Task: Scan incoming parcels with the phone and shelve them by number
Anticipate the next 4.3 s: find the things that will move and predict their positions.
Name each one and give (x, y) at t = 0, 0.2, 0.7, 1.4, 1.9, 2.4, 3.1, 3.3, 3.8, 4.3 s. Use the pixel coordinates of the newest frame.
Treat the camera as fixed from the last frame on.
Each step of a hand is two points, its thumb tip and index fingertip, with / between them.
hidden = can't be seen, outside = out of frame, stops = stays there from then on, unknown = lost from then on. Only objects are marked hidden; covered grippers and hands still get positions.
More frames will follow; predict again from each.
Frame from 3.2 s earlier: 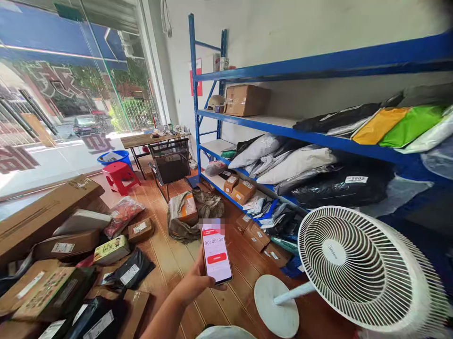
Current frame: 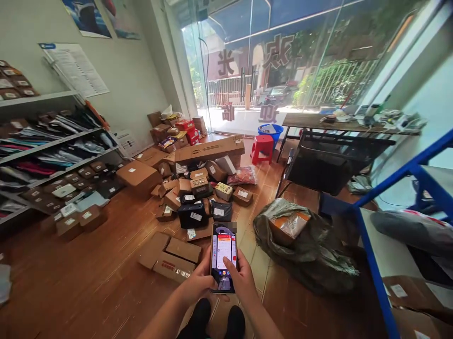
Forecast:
smartphone: (224, 258) (205, 259) (119, 286) outside outside outside outside (10, 196) (38, 174) (57, 161)
left hand: (213, 289)/(216, 238) (197, 294)/(200, 240) (96, 337)/(121, 266) outside outside outside outside/(5, 207) (2, 199)/(16, 194) (33, 176)/(43, 174) (53, 163)/(62, 161)
right hand: (224, 255)/(222, 249) (207, 254)/(204, 249) (114, 282)/(121, 270) outside outside outside outside (10, 196)/(8, 192) (30, 173)/(36, 170) (55, 154)/(60, 160)

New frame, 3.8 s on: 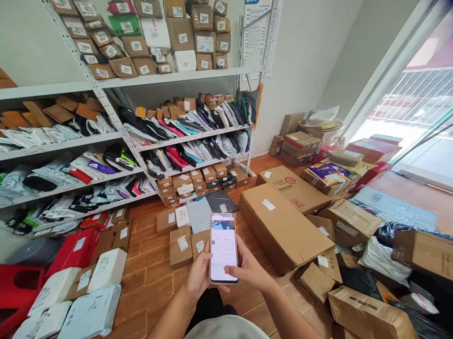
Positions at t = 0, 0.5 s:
smartphone: (223, 249) (235, 197)
left hand: (214, 252)/(215, 229) (228, 198)/(232, 189)
right hand: (225, 263)/(222, 235) (242, 184)/(239, 197)

